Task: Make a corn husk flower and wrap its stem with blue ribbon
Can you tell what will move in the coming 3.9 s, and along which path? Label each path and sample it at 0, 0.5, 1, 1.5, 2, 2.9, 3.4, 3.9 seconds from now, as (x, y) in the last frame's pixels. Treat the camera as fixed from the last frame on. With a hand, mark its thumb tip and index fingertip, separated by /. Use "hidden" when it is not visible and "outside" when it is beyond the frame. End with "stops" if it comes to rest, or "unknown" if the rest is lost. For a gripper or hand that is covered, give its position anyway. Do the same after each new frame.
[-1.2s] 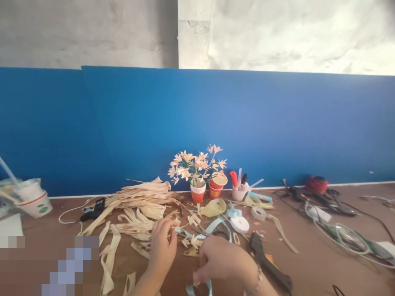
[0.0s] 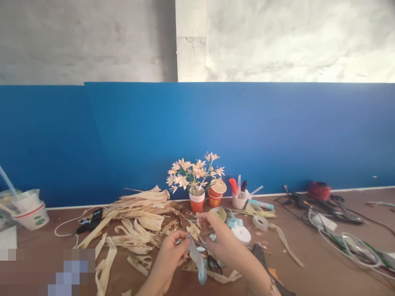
light blue ribbon strip: (197, 259) (194, 255) (194, 256) (192, 257) (192, 262) (190, 256) (190, 261) (189, 261)
left hand: (194, 237)/(191, 241) (188, 234)/(183, 231) (191, 230)/(191, 233) (196, 237)/(195, 236) (190, 232)/(191, 238) (192, 236)/(190, 240) (191, 237)/(189, 239) (192, 241)/(191, 242)
right hand: (210, 241)/(197, 224) (203, 236)/(198, 235) (198, 235)/(195, 235) (198, 238)/(197, 245) (196, 240)/(191, 231) (195, 243)/(192, 244) (196, 240)/(193, 243) (195, 249)/(193, 252)

